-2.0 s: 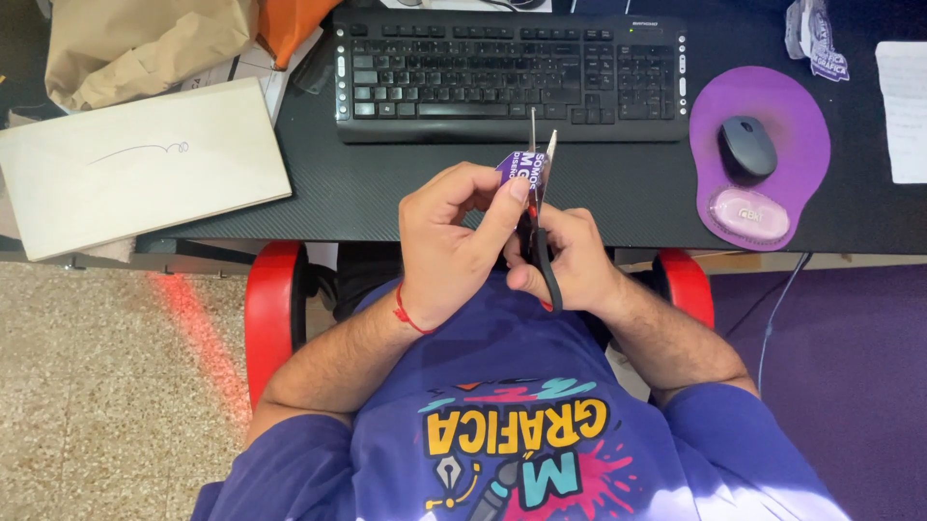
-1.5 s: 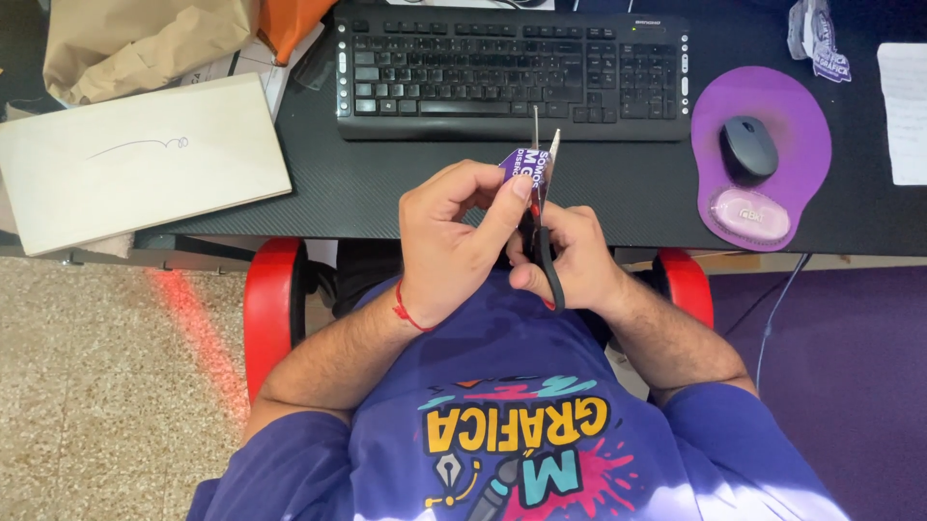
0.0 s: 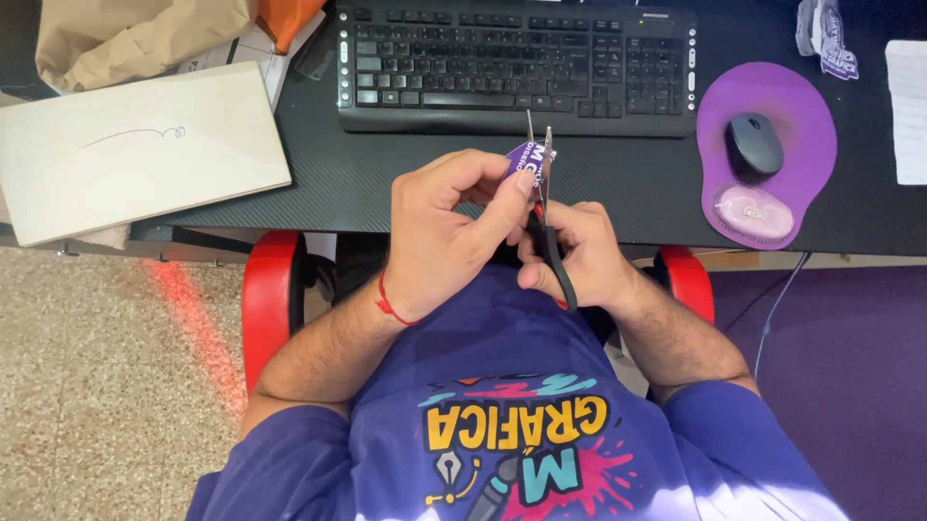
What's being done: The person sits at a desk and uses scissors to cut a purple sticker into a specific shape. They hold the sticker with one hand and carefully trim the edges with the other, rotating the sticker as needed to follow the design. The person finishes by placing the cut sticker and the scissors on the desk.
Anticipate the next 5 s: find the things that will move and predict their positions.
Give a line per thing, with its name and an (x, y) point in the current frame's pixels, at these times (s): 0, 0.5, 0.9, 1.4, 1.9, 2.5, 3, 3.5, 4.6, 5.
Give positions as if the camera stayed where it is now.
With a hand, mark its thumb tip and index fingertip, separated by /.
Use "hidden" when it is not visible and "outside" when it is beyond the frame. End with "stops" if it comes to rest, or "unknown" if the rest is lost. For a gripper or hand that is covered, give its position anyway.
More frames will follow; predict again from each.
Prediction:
purple sticker with white lettering: (530, 166) (528, 170) (533, 194) (542, 197) (531, 193) (524, 194) (515, 190) (508, 196) (508, 173) (520, 180)
left hand: (529, 176)/(531, 195) (528, 176)/(531, 186) (534, 183)/(531, 193) (538, 190)/(527, 207) (527, 186)/(530, 180) (524, 184)/(520, 180) (519, 183)/(513, 177) (542, 196)/(535, 169) (512, 170)/(516, 184) (521, 179)/(526, 195)
right hand: (512, 283)/(522, 254) (514, 285)/(517, 245) (523, 287)/(519, 253) (520, 283)/(531, 265) (518, 287)/(522, 253) (522, 295)/(520, 257) (521, 293)/(519, 250) (570, 305)/(513, 267) (522, 292)/(511, 237) (520, 283)/(518, 239)

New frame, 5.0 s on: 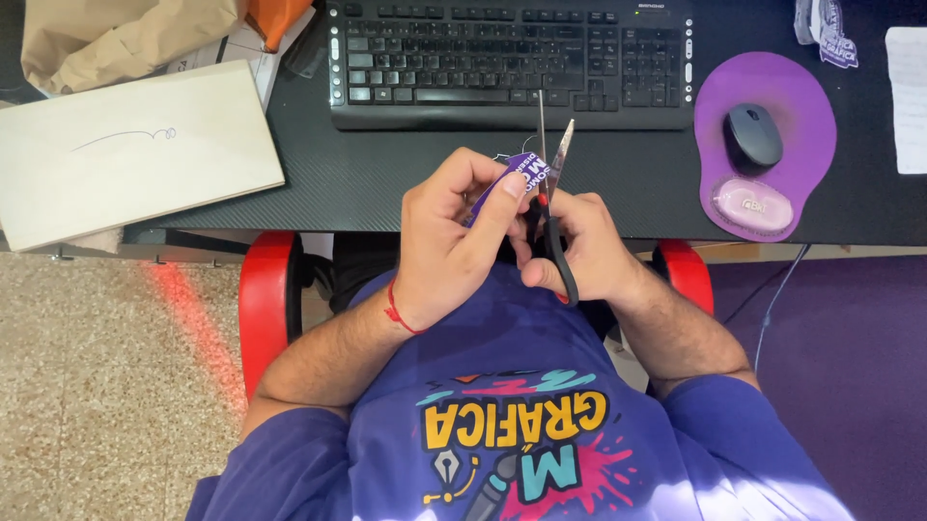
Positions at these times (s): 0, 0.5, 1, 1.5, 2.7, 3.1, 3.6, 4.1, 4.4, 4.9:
purple sticker with white lettering: (513, 178) (515, 179) (519, 179) (530, 183) (544, 214) (545, 217) (545, 219) (527, 176) (515, 183) (515, 192)
black and red scissors: (545, 201) (545, 201) (546, 199) (550, 201) (560, 202) (560, 204) (559, 204) (654, 149) (618, 134) (603, 132)
left hand: (514, 177)/(520, 193) (518, 180)/(524, 196) (518, 182)/(526, 199) (526, 189)/(529, 209) (524, 184)/(529, 192) (525, 187)/(529, 201) (527, 190)/(529, 202) (500, 183)/(504, 189) (493, 179)/(499, 180) (499, 185)/(507, 179)
right hand: (514, 282)/(513, 237) (519, 287)/(520, 249) (526, 283)/(522, 245) (526, 281)/(522, 243) (529, 288)/(531, 254) (532, 292)/(531, 262) (523, 292)/(533, 261) (548, 186)/(571, 159) (536, 182)/(554, 153) (529, 192)/(544, 159)

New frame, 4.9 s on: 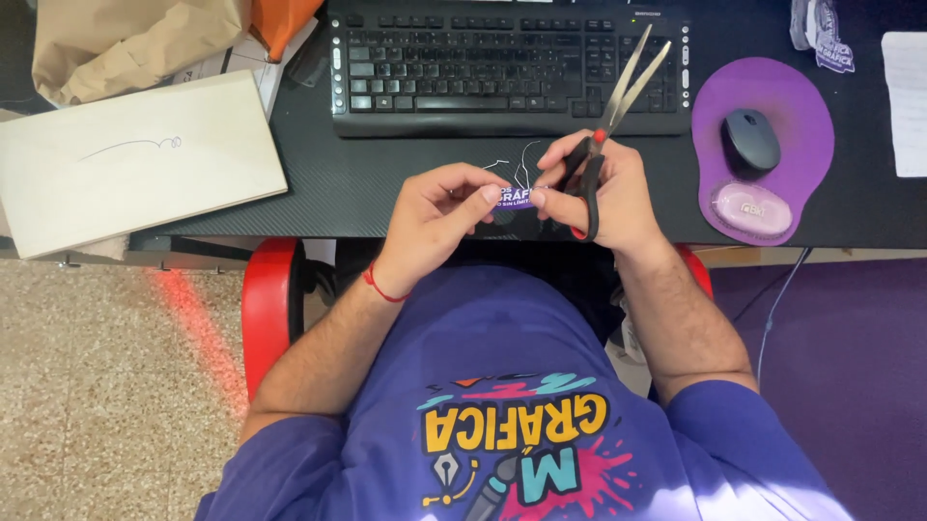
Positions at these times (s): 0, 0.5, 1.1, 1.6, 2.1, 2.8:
purple sticker with white lettering: (514, 197) (505, 168) (463, 75) stops
black and red scissors: (600, 137) (603, 118) (577, 130) (567, 142) (686, 65) (842, 37)
left hand: (498, 190)/(506, 184) (477, 167)/(480, 159) (438, 58)/(445, 55) (539, 155)/(541, 158) (489, 164)/(502, 150) (531, 174)/(521, 176)
right hand: (527, 196)/(543, 164) (543, 172)/(553, 142) (568, 151)/(597, 90) (616, 154)/(583, 96) (670, 98)/(690, 54) (812, 60)/(843, 26)

